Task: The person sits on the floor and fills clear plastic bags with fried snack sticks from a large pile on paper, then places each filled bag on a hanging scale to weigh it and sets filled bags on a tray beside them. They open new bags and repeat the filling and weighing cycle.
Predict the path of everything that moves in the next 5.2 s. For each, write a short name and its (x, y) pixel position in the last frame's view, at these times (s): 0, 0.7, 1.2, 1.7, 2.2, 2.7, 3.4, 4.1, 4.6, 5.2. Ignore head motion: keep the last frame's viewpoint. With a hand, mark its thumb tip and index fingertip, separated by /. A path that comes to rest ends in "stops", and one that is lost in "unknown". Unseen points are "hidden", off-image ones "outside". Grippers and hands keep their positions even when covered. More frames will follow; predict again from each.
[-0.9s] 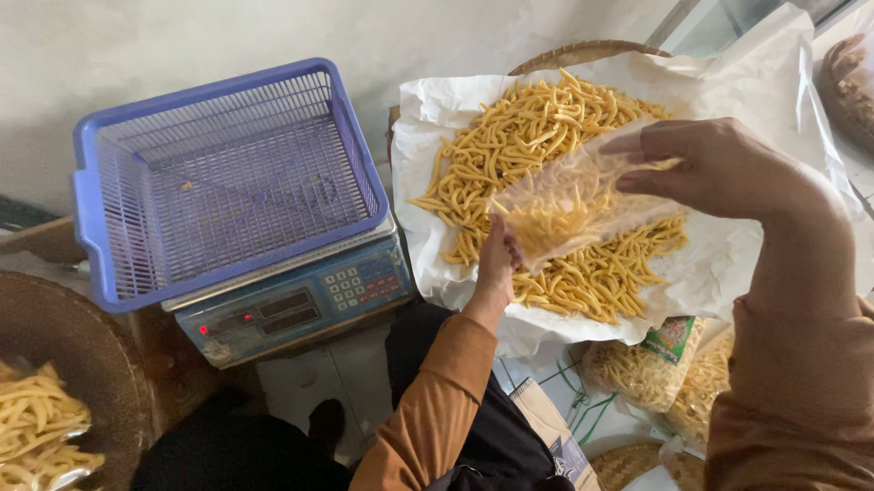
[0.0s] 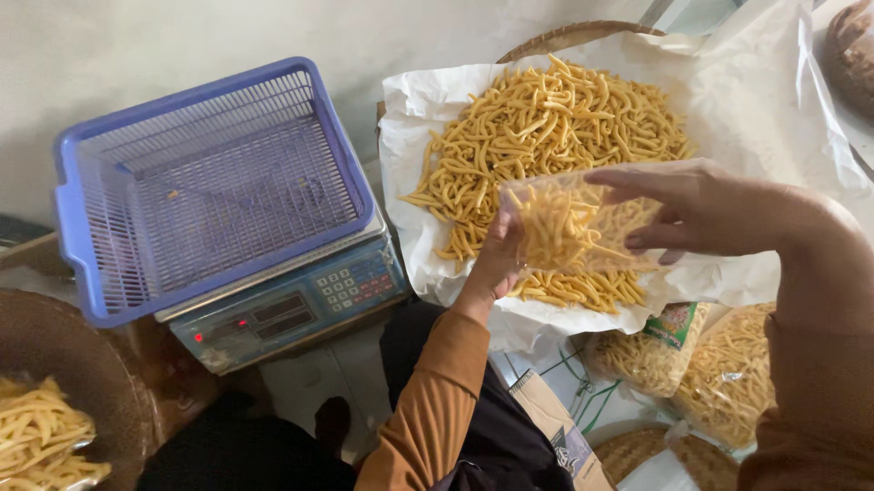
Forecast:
clear plastic bag of snack sticks: (587, 218) (580, 205) (570, 185) (571, 190) (561, 192) (558, 200) (564, 168) (566, 171) (573, 188) (571, 190)
handful of yellow snack sticks: hidden hidden hidden (724, 167) (673, 136) (598, 179) hidden hidden hidden hidden
handful of yellow snack sticks: hidden hidden hidden hidden hidden hidden hidden hidden (676, 194) (696, 125)
left hand: (518, 203)/(533, 178) (481, 193)/(519, 184) (469, 193)/(498, 178) (474, 194)/(491, 182) (469, 196)/(489, 186) (476, 196)/(500, 189) (482, 199)/(503, 193) (478, 199)/(504, 179) (500, 200)/(506, 182) (502, 205)/(507, 184)
right hand: (624, 238)/(584, 171) (610, 199)/(661, 176) (580, 211)/(621, 181) (706, 157)/(740, 123) (637, 170)/(657, 122) (615, 192)/(610, 158) (695, 150)/(704, 140) (531, 243)/(576, 190) (640, 190)/(655, 144) (637, 129)/(711, 59)

